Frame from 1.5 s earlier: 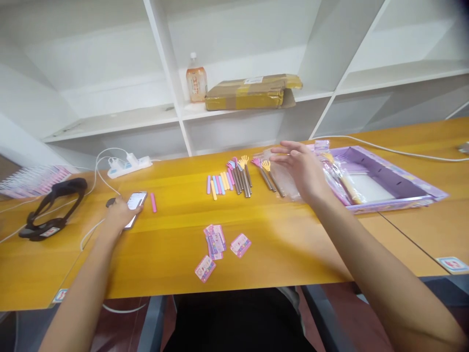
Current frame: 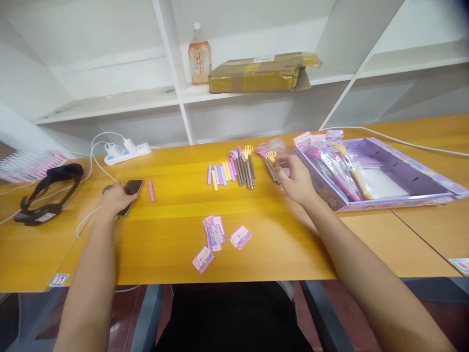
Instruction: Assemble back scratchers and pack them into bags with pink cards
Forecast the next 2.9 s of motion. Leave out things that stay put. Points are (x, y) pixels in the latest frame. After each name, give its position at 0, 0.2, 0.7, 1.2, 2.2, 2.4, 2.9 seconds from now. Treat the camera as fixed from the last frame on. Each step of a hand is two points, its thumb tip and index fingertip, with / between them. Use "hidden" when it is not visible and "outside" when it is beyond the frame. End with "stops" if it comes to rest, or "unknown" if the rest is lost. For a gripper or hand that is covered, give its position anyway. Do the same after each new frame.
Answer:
left hand: (139, 193)/(125, 188) (140, 192)/(123, 186) (142, 189)/(122, 183) (142, 190)/(123, 182) (116, 178)/(113, 178) (136, 187)/(121, 187) (142, 191)/(123, 185)

